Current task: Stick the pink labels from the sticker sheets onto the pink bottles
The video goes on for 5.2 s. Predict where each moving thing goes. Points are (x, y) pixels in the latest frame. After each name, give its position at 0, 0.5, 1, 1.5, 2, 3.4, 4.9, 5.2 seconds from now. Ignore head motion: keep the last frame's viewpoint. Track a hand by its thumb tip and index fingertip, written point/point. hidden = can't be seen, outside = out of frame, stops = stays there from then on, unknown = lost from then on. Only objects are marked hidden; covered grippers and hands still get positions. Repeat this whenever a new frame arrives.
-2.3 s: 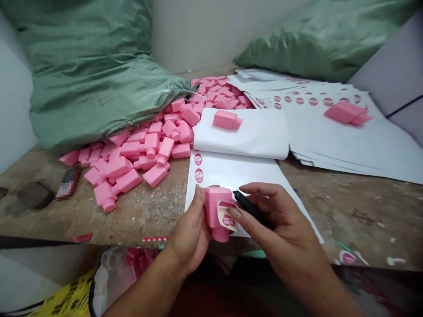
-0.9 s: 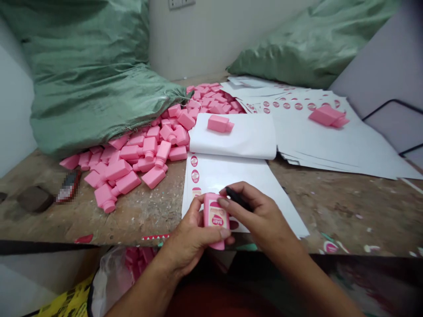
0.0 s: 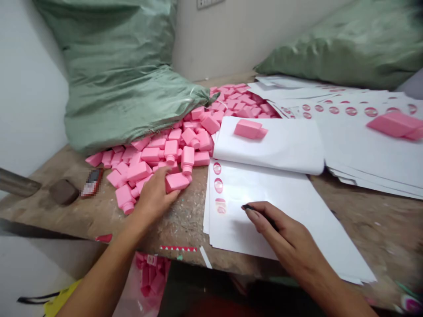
black craft knife: (254, 212) (248, 209) (243, 204) (241, 204) (249, 250) (265, 230) (272, 258) (276, 255)
pink plastic bottle: (177, 181) (204, 190) (208, 194) (208, 195) (204, 190) (240, 238) hidden hidden
pink and cream label: (221, 207) (221, 207) (221, 207) (221, 207) (223, 238) (245, 229) hidden hidden
left hand: (183, 189)/(175, 173) (208, 182)/(206, 174) (219, 190)/(216, 183) (218, 190)/(215, 184) (211, 183)/(208, 179) (249, 223)/(237, 202) (225, 252)/(225, 233) (224, 239)/(230, 237)
right hand: (248, 210)/(242, 213) (239, 203)/(236, 204) (237, 198)/(236, 203) (234, 199)/(235, 202) (233, 244)/(218, 230) (251, 226)/(247, 209) (266, 253)/(259, 252) (275, 253)/(257, 246)

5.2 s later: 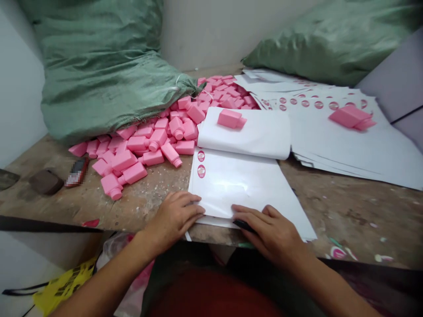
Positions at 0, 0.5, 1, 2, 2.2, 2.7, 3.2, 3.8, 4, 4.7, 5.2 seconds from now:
black craft knife: (244, 225) (291, 105) (253, 91) (265, 147) (262, 163) (258, 100) (246, 96) (274, 102) (301, 123) (260, 214) (254, 211)
pink plastic bottle: (184, 147) (184, 147) (184, 147) (184, 147) (184, 147) (184, 147) (184, 147) (184, 147) (187, 146) (218, 184) (214, 184)
pink plastic bottle: (231, 119) (231, 119) (231, 119) (231, 119) (231, 119) (231, 119) (232, 97) (242, 115) stops
white sticker sheet, nearly empty: (242, 188) (248, 129) (242, 136) stops
left hand: (202, 215)/(208, 214) (214, 168)/(223, 153) (243, 160)/(246, 142) (165, 152)/(170, 148) (178, 164)/(183, 160) (234, 183)/(241, 167) (237, 163)/(243, 146) (219, 152)/(224, 142) (187, 153)/(190, 145) (214, 174)/(218, 174) (218, 175)/(213, 171)
right hand: (243, 224)/(230, 220) (280, 104)/(282, 112) (241, 96)/(247, 98) (252, 145)/(249, 149) (258, 153)/(253, 155) (249, 105)/(251, 100) (241, 95)/(243, 89) (259, 109)/(259, 99) (278, 126)/(279, 118) (254, 210)/(244, 206) (245, 204)/(242, 208)

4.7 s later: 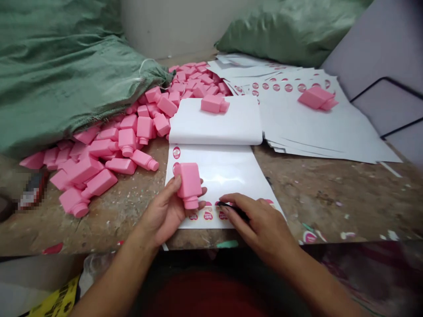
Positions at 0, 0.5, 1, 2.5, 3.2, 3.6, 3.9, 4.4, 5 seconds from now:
black craft knife: (235, 210) (229, 207) (231, 207) (231, 259) (237, 201) (234, 200) (233, 200) (230, 202) (235, 203)
pink plastic bottle: (190, 184) (187, 184) (186, 184) (186, 184) (208, 210) (209, 210) (208, 210) (206, 210) (209, 220)
pink and cream label: (208, 212) (208, 212) (208, 212) (199, 245) (215, 210) (213, 209) (213, 209) (212, 207) (212, 217)
left hand: (183, 174)/(190, 172) (189, 174)/(186, 169) (186, 174)/(186, 171) (186, 174)/(186, 171) (188, 183)/(207, 182) (187, 184)/(206, 182) (187, 184)/(205, 182) (212, 198)/(208, 183) (228, 238)/(211, 191)
right hand: (228, 206)/(220, 203) (219, 201)/(218, 204) (220, 203)/(218, 203) (214, 256)/(203, 234) (219, 199)/(230, 184) (218, 197)/(225, 182) (217, 198)/(224, 183) (221, 198)/(220, 184) (214, 205)/(213, 197)

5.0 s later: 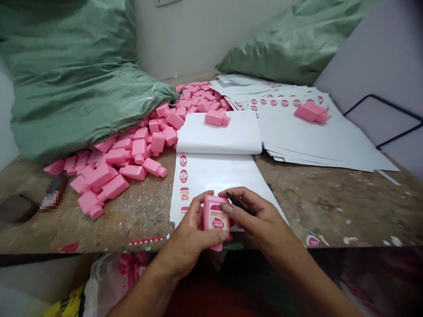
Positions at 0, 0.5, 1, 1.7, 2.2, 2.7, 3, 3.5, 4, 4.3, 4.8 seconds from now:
black craft knife: (238, 203) (240, 196) (230, 202) (219, 209) (218, 209) (219, 240) (236, 214) (236, 208) (233, 205) (231, 207) (242, 210)
pink plastic bottle: (215, 221) (169, 244) hidden hidden hidden hidden hidden hidden hidden hidden hidden
pink plastic bottle: (154, 167) (154, 167) (157, 170) (185, 189) (186, 190) (182, 189) (188, 196) (210, 217) (211, 216) (210, 217) (211, 220)
pink and cream label: (217, 218) (172, 241) hidden hidden hidden hidden hidden hidden hidden hidden hidden
pink and cream label: (199, 216) (199, 216) (199, 216) (199, 216) (199, 216) (193, 213) (214, 212) (215, 217) (214, 214) (214, 214) (212, 216)
left hand: (232, 235)/(217, 195) (168, 238)/(175, 214) (159, 170)/(160, 162) (189, 182)/(185, 175) (189, 184)/(186, 179) (184, 182)/(185, 176) (195, 191)/(190, 183) (191, 193)/(210, 190) (191, 194)/(210, 188) (204, 199)/(211, 194) (223, 222)/(214, 200)
right hand: (219, 204)/(219, 199) (229, 194)/(227, 197) unknown

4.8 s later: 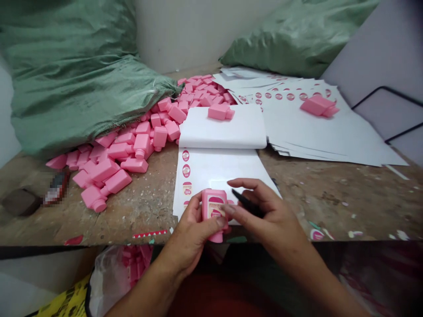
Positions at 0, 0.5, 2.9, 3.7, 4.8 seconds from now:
black craft knife: (247, 203) (243, 197) (230, 212) (231, 208) (227, 210)
pink plastic bottle: (215, 214) (168, 248) hidden hidden hidden
pink plastic bottle: (117, 182) (117, 182) (120, 177) (204, 217) (209, 222)
pink and cream label: (216, 210) (169, 252) hidden hidden hidden
pink and cream label: (186, 204) (186, 204) (209, 217) (212, 221) (212, 216)
left hand: (228, 215)/(218, 194) (171, 276)/(175, 220) (123, 184)/(120, 171) (188, 193)/(201, 191) (219, 221)/(208, 197)
right hand: (227, 200)/(227, 188) (223, 193)/(224, 196) (210, 209)/(211, 207) (212, 208)/(216, 198) (218, 204)/(214, 197)

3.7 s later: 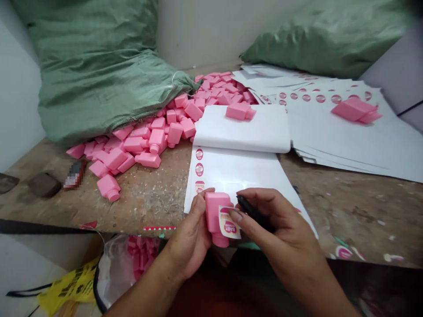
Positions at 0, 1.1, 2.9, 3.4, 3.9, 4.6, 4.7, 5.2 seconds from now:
black craft knife: (253, 212) (246, 214) hidden (229, 194) (221, 184) (219, 183) (219, 183) (218, 217)
pink plastic bottle: (219, 217) (225, 224) (125, 276) hidden hidden hidden hidden hidden
pink plastic bottle: (114, 159) (114, 159) (114, 159) (125, 155) (188, 163) stops
pink and cream label: (200, 187) (200, 187) (200, 187) (200, 187) (200, 187) (200, 187) (200, 187) (192, 214)
left hand: (205, 191)/(217, 190) (238, 223)/(224, 198) (120, 212)/(123, 200) (135, 159)/(126, 145) (195, 155)/(192, 152) (194, 156)/(198, 156) stops

